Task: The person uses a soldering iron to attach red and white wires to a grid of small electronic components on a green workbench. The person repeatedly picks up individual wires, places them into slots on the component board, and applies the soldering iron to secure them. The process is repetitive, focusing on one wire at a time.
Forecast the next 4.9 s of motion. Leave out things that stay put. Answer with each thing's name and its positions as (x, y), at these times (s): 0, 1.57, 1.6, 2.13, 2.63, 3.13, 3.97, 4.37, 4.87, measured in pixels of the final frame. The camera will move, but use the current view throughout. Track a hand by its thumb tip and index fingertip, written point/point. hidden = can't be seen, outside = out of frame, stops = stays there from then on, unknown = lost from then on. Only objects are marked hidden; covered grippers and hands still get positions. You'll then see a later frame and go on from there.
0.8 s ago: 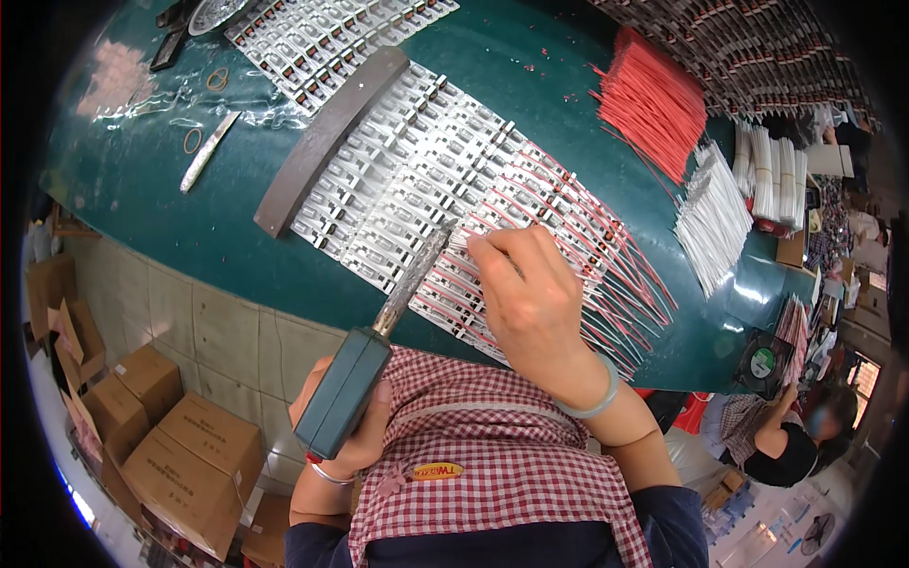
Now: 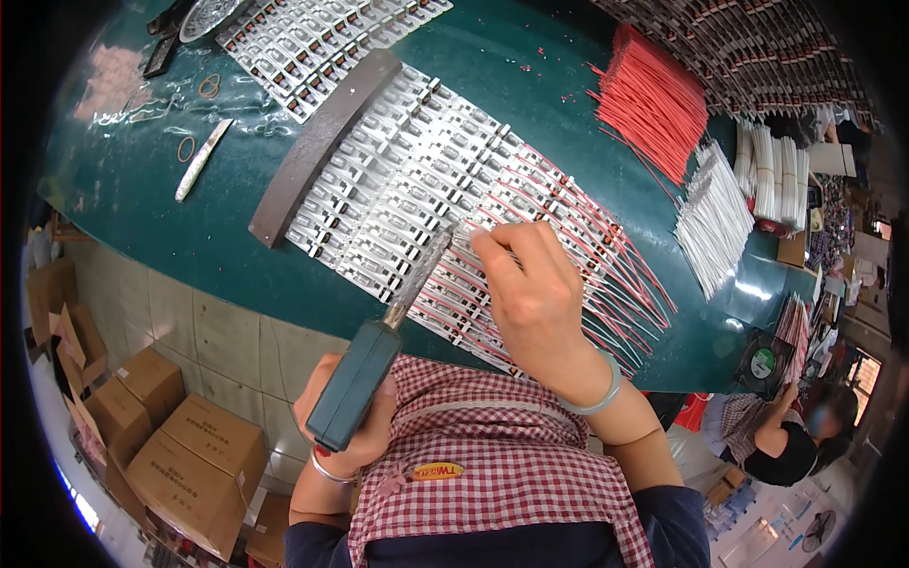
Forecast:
dark green soldering iron: (375, 348) (370, 343) (370, 343) (352, 344) (344, 327) (380, 321) (100, 436) (208, 382) (352, 317)
thin red wire: (480, 229) (488, 220) (488, 220) (488, 219) (489, 221) (490, 215) (484, 214) (494, 215) (501, 208)
left hand: (384, 383)/(373, 367) (383, 376)/(372, 358) (384, 376)/(372, 357) (372, 381)/(354, 355) (372, 387)/(350, 337) (392, 363)/(380, 341) (147, 406)/(99, 387) unknown
right hand: (490, 270)/(483, 237) (497, 261)/(491, 229) (497, 261)/(491, 230) (497, 261)/(491, 230) (501, 259)/(498, 226) (503, 251)/(500, 219) (502, 248)/(496, 215) (507, 250)/(500, 219) (515, 243)/(510, 211)

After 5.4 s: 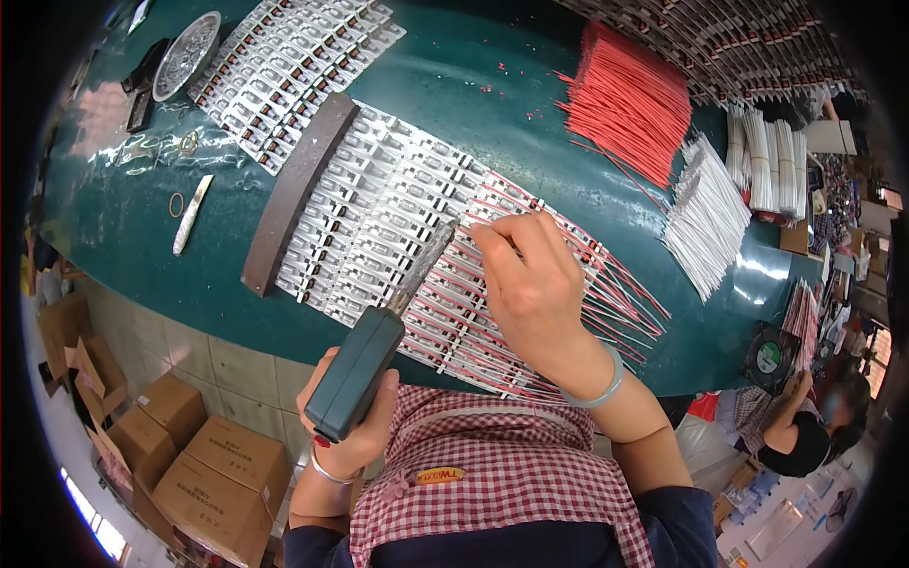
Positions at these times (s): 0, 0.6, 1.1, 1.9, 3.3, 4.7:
dark green soldering iron: (375, 337) (365, 344) (325, 339) (338, 331) (388, 321) (401, 304)
small bunch of white wires: hidden hidden hidden (684, 225) (543, 231) (549, 219)
left hand: (387, 378)/(374, 358) (382, 382)/(370, 364) (362, 374)/(340, 340) (366, 368)/(344, 337) (397, 365)/(386, 347) (404, 355)/(393, 334)
right hand: (491, 260)/(483, 231) (488, 262)/(483, 230) (644, 237)/(649, 221) (687, 231)/(685, 220) (500, 252)/(489, 215) (502, 238)/(495, 202)

